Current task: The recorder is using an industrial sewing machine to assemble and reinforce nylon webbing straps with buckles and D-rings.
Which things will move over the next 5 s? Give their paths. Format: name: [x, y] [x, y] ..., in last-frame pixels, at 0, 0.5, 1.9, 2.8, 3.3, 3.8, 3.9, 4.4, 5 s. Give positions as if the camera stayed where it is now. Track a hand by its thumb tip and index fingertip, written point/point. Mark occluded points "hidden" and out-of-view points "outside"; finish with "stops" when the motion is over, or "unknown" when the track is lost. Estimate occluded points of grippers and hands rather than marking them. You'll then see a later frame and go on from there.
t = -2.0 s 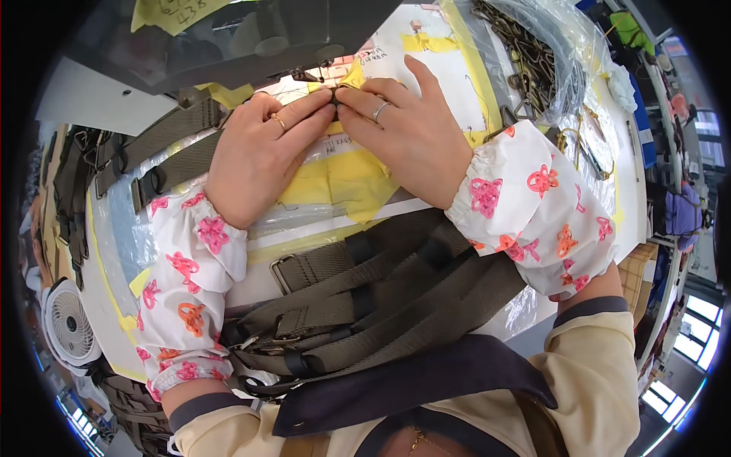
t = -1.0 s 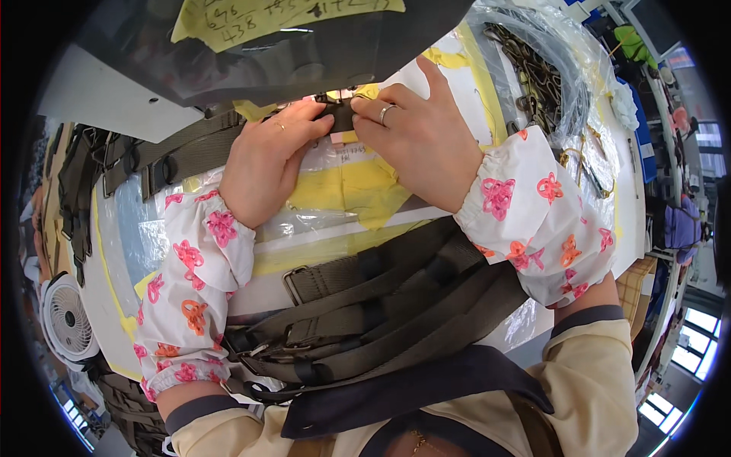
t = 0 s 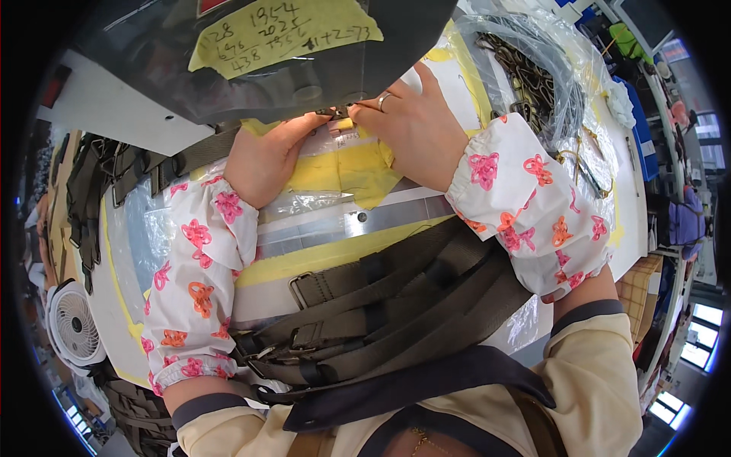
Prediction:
olive webbing strap with buckle and snap hook: [219, 146] [224, 163] [224, 143] [170, 167] stops
olive webbing strap with buckle: hidden hidden [374, 288] [374, 288] [280, 252] [240, 198] [237, 199] [232, 189] [255, 202]
bronze metal snap hook: hidden hidden hidden hidden hidden [518, 107] [515, 108] [464, 137] [370, 155]
left hand: [300, 133]/[318, 115] [313, 163]/[324, 153] [178, 184]/[172, 153] [129, 209]/[128, 187] [160, 284]/[161, 287] [296, 213]/[304, 178] [308, 208]/[315, 173] [310, 163]/[304, 158] [354, 177]/[342, 159]
right hand: [383, 128]/[362, 115] [396, 160]/[361, 139] [369, 122]/[359, 115] [310, 229]/[303, 215] [399, 260]/[399, 237] [505, 117]/[527, 116] [507, 130]/[532, 127] [471, 146]/[475, 139] [377, 160]/[379, 138]

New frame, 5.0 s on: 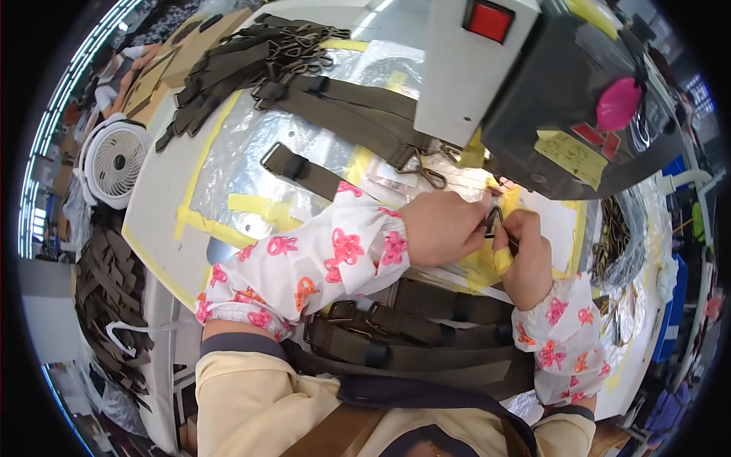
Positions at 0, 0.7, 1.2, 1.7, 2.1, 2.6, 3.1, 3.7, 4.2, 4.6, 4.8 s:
olive webbing strap with buckle: [354, 197] [388, 198] [380, 216] [374, 216] [374, 215] [410, 198] [407, 148] [395, 146] [383, 133] [354, 161] [360, 153]
bronze metal snap hook: [498, 225] [501, 253] [498, 262] [493, 265] [495, 259] [514, 271] [517, 229] [513, 210] hidden hidden hidden
left hand: [477, 233]/[475, 215] [494, 238]/[498, 213] [476, 223]/[483, 209] [479, 220]/[476, 210] [484, 215]/[482, 208] [469, 238]/[489, 225] [462, 213]/[481, 205] [465, 219]/[475, 207] [459, 218]/[470, 203] [460, 206]/[483, 199] [460, 205]/[485, 200]
right hand: [500, 231]/[512, 218] [510, 222]/[491, 230] [500, 217]/[481, 236] [499, 214]/[480, 234] [496, 215]/[489, 229] [523, 211]/[499, 215] [492, 221]/[513, 195] [497, 217]/[506, 193] [499, 226]/[496, 204] [495, 231]/[493, 211] [499, 228]/[499, 213]

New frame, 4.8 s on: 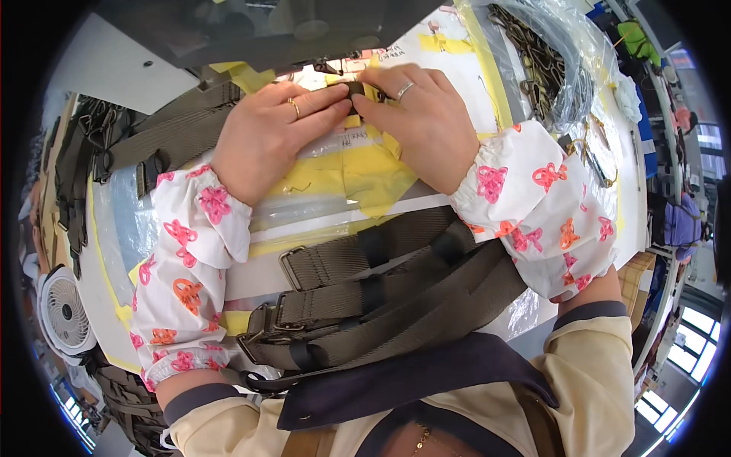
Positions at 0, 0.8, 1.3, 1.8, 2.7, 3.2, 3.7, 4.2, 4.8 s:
olive webbing strap with buckle: [223, 135] [223, 131] [225, 129] [218, 122] [205, 109] [211, 119] [210, 130] [200, 116] [219, 103]
bronze metal snap hook: hidden [366, 94] [366, 94] [365, 87] [359, 73] [360, 82] [359, 89] [356, 72] [361, 72]
left hand: [316, 126]/[343, 102] [317, 125]/[341, 104] [314, 132]/[337, 105] [306, 124]/[326, 102] [284, 99]/[311, 80] [301, 117]/[323, 97] [305, 126]/[318, 117] [297, 99]/[319, 87] [202, 131]/[204, 95]
right hand: [381, 123]/[370, 107] [377, 121]/[372, 108] [381, 124]/[366, 112] [389, 119]/[372, 110] [399, 100]/[361, 80] [398, 122]/[360, 93] [403, 130]/[361, 104] [391, 99]/[363, 90] [389, 99]/[358, 82]

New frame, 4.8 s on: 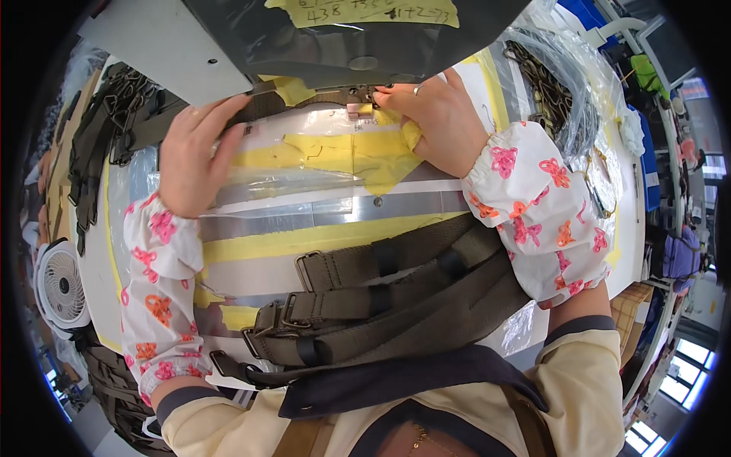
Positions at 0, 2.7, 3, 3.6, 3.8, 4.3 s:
olive webbing strap with buckle: [254, 106] [176, 130] stops
olive webbing strap with buckle: [383, 345] [270, 157] [256, 175] [274, 174] [281, 193] [280, 188]
bronze metal snap hook: [386, 95] hidden hidden hidden hidden [264, 100]
bronze metal snap hook: hidden [544, 122] [538, 120] [421, 142] stops
left hand: [233, 130]/[240, 96] [317, 139]/[310, 129] [310, 149]/[304, 140] [363, 139]/[356, 142] [373, 154]/[357, 151] [389, 153]/[377, 125]
right hand: [410, 122]/[383, 103] [528, 126]/[552, 127] [535, 134]/[547, 125] [404, 154]/[419, 133] [412, 152]/[427, 131] [405, 151]/[421, 139]

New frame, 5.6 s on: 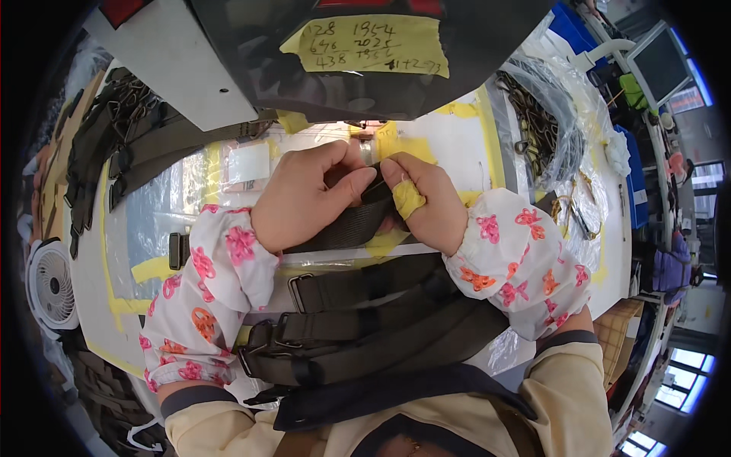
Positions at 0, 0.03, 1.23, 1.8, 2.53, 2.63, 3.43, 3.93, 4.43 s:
olive webbing strap with buckle: [295, 238] [295, 237] [308, 165] [303, 152] [279, 157] [267, 162] [252, 153] [251, 152] [240, 131]
bronze metal snap hook: [394, 211] [394, 211] [409, 190] [410, 155] hidden hidden [380, 136] [381, 139] [377, 126]
left hand: [363, 177]/[356, 167] [364, 178]/[354, 172] [328, 171]/[341, 152] [338, 175]/[353, 151] [343, 191]/[362, 166] [338, 176]/[360, 152] [329, 166]/[352, 147] [323, 159]/[348, 145] [306, 138]/[332, 127]
right hand: [379, 168]/[375, 181] [378, 171]/[377, 181] [389, 149]/[381, 141] [391, 168]/[384, 133] [396, 175]/[377, 155] [398, 174]/[380, 154] [390, 166]/[382, 157] [399, 170]/[381, 157] [394, 154]/[379, 134]

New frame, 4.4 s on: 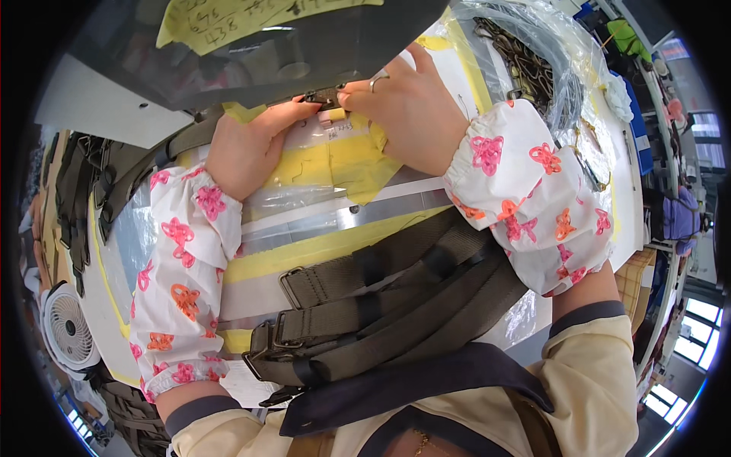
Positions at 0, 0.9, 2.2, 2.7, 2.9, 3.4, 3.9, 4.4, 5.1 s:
olive webbing strap with buckle: [206, 131] [211, 154] [202, 140] [230, 151] [170, 160] stops
olive webbing strap with buckle: [388, 337] [388, 337] [388, 337] [388, 337] [388, 337] [380, 339] [277, 239] [240, 202] [241, 188]
bronze metal snap hook: [348, 94] [353, 110] [349, 99] [356, 107] [330, 118] [264, 152] stops
bronze metal snap hook: hidden hidden hidden hidden hidden hidden hidden [506, 75] [374, 127]
left hand: [278, 122]/[304, 105] [303, 152]/[311, 145] [249, 138]/[254, 116] [134, 198]/[143, 168] [91, 196]/[96, 163] [287, 380]/[281, 351] [144, 283]/[145, 277] [320, 167]/[317, 161] [327, 151]/[308, 157]
right hand: [375, 121]/[354, 103] [388, 153]/[355, 129] [376, 118]/[355, 107] [374, 116]/[356, 102] [248, 176]/[242, 165] [395, 331]/[381, 304] [384, 252]/[377, 224] [496, 78]/[514, 85] [381, 121]/[382, 116]

